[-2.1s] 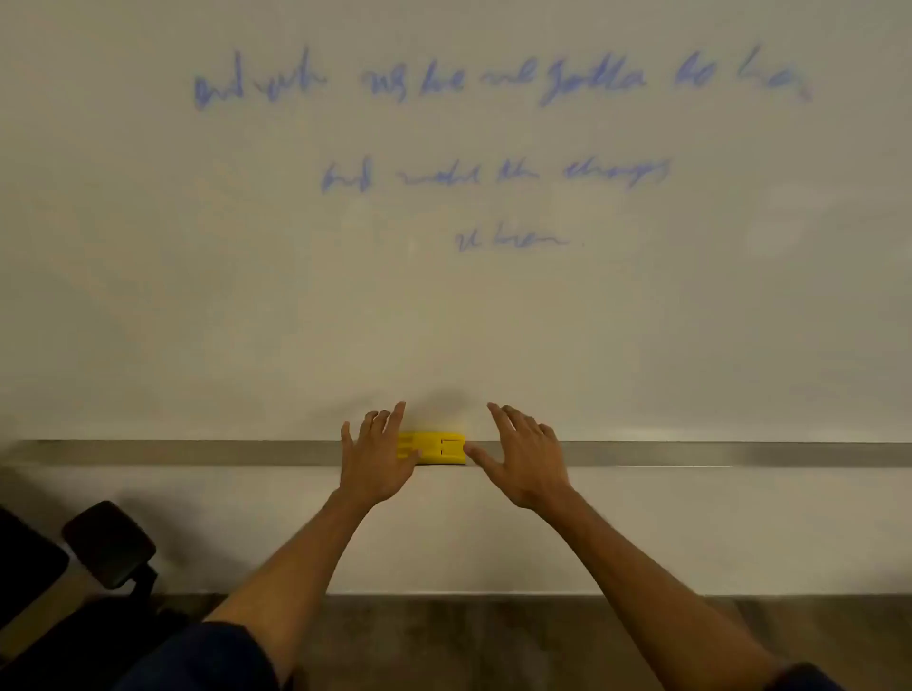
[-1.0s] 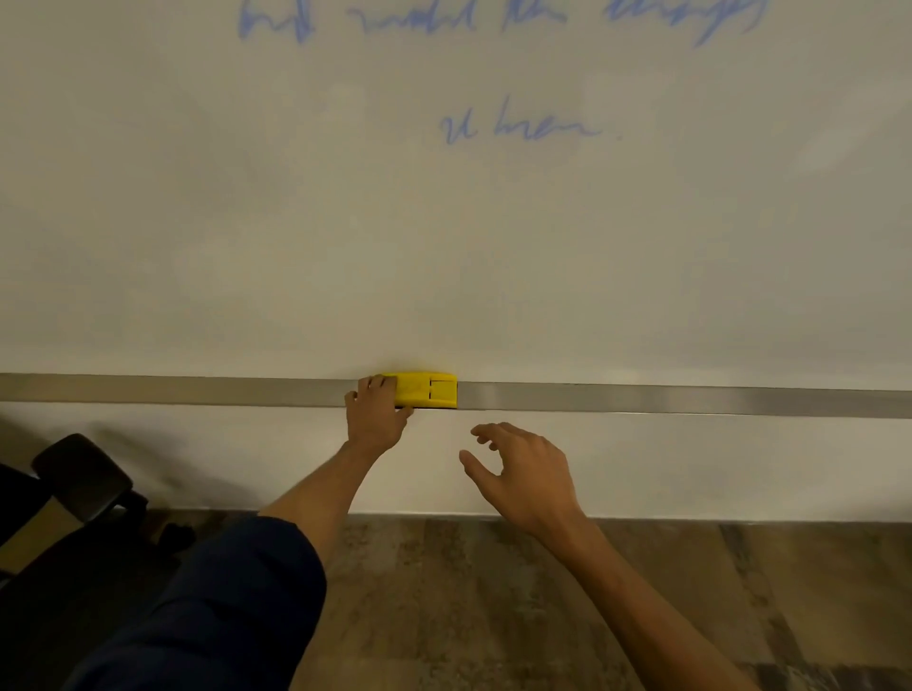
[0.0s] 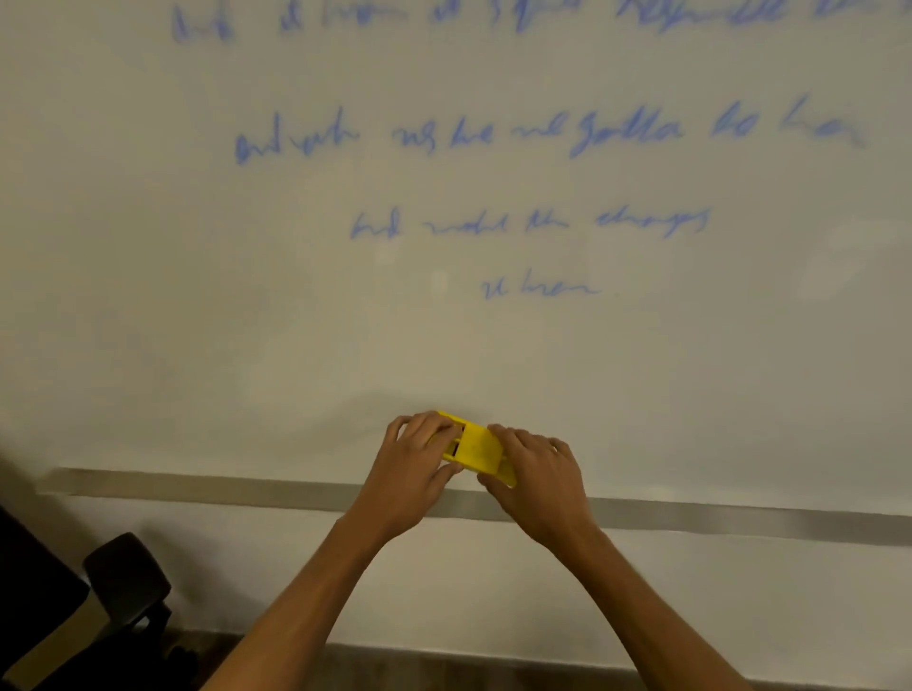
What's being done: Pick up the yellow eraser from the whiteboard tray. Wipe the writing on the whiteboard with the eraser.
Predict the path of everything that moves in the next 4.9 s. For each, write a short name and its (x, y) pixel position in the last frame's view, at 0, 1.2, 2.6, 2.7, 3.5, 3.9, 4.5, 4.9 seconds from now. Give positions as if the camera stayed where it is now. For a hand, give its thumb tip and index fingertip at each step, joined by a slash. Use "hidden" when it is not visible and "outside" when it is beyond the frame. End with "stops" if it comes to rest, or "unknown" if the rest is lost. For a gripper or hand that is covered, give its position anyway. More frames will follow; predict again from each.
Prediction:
yellow whiteboard eraser: (477, 447) (504, 215) (353, 151) (373, 141) (255, 134) (273, 55) (249, 25) outside
left hand: (459, 463)/(458, 436) (327, 241)/(316, 196) (174, 118)/(154, 72) (169, 123)/(147, 73) (178, 118)/(146, 57) (179, 125)/(142, 59) stops
right hand: (478, 474)/(492, 425) (499, 261)/(527, 205) (388, 194)/(345, 142) (406, 187)/(369, 131) (286, 166)/(241, 123) (299, 96)/(274, 42) (291, 75)/(251, 15) outside

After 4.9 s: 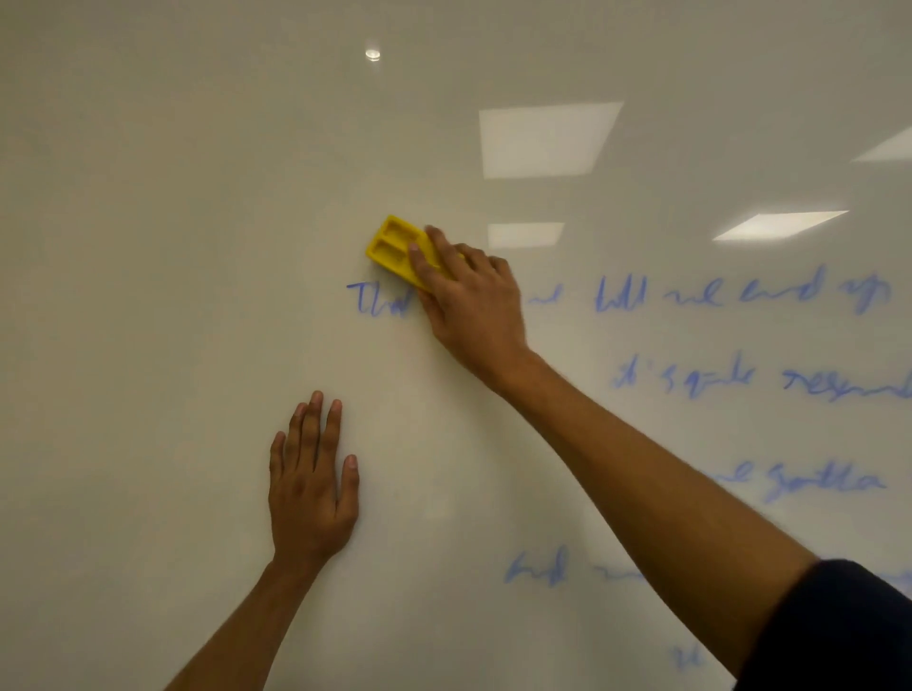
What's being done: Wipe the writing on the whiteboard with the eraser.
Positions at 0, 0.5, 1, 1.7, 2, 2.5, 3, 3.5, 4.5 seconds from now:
yellow whiteboard eraser: (423, 264) (446, 325) (605, 252) (418, 355) (481, 465) (589, 601) (660, 356) (631, 541) (678, 643)
left hand: (345, 457)/(328, 402) (344, 458)/(328, 402) (349, 457)/(328, 404) (356, 462)/(330, 412) (359, 442)/(342, 404) (479, 415)/(469, 360) (482, 419)/(466, 366) stops
right hand: (431, 289)/(419, 245) (462, 356)/(448, 313) (606, 283)/(606, 234) (424, 379)/(393, 339) (490, 495)/(463, 460) (618, 632)/(569, 598) (672, 387)/(658, 345) (657, 559)/(617, 532) (742, 685)/(660, 640)

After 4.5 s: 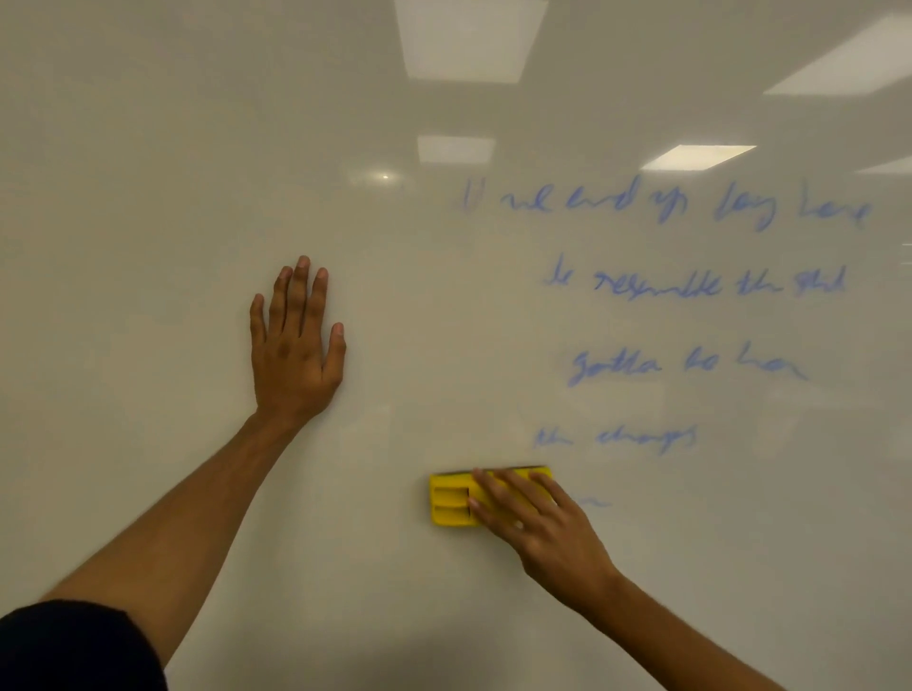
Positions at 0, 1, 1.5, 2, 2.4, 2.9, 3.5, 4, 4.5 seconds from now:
yellow whiteboard eraser: (490, 496) (553, 521) (692, 453) (616, 475) (680, 371) (619, 414) (568, 330) (642, 275) (643, 274)
left hand: (332, 325)/(311, 270) (407, 357)/(403, 298) (405, 357)/(401, 299) (405, 358)/(399, 301) stops
right hand: (531, 520)/(476, 495) (582, 548)/(545, 508) (691, 486)/(715, 444) (622, 496)/(629, 455) (664, 390)/(708, 356) (624, 439)/(634, 398) (570, 359)/(585, 311) (640, 302)/(665, 253) (643, 298)/(664, 260)

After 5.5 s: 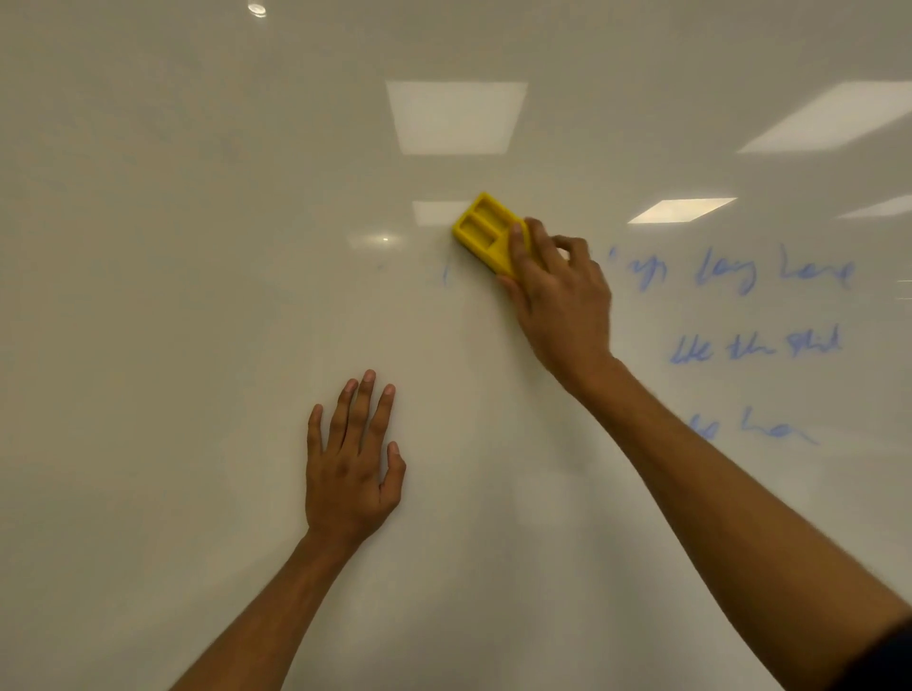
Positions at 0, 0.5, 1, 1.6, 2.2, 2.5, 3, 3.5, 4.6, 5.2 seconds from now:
yellow whiteboard eraser: (504, 245) (488, 365) (648, 415) (874, 392) (711, 415) (836, 379) (745, 356) (875, 320) (718, 300) (866, 296)
left hand: (388, 443)/(381, 384) (385, 440)/(380, 382) (473, 414)/(458, 347) (516, 413)/(496, 347) (514, 412)/(496, 349) stops
right hand: (507, 271)/(521, 223) (500, 388)/(493, 347) (659, 436)/(657, 396) (851, 408)/(897, 377) (721, 439)/(722, 400) (835, 407)/(857, 370) (743, 385)/(762, 344) (856, 335)/(909, 302) (718, 335)/(736, 291) (848, 305)/(906, 278)

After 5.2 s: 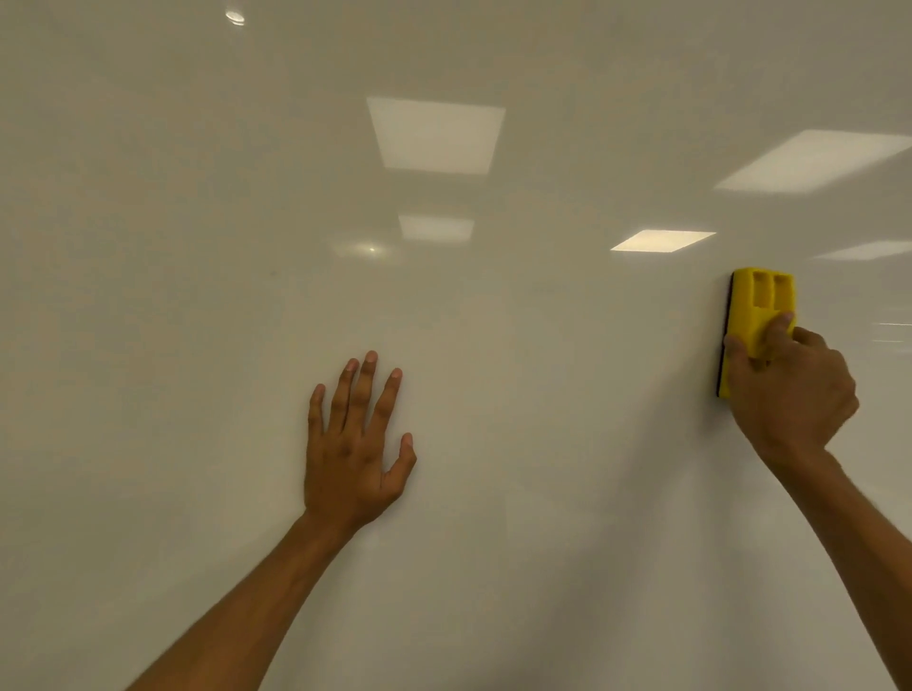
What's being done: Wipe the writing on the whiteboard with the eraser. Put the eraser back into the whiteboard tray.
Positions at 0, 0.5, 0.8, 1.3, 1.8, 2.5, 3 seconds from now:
yellow whiteboard eraser: (757, 333) (527, 270) (345, 240) (256, 308) (304, 529) outside outside
left hand: (402, 433)/(388, 369) (296, 415)/(286, 355) (166, 399)/(151, 337) (138, 443)/(121, 379) (158, 511)/(146, 450) outside outside
right hand: (739, 341)/(793, 318) (512, 296)/(547, 259) (342, 272)/(362, 226) (265, 344)/(265, 293) (322, 553)/(298, 515) outside outside

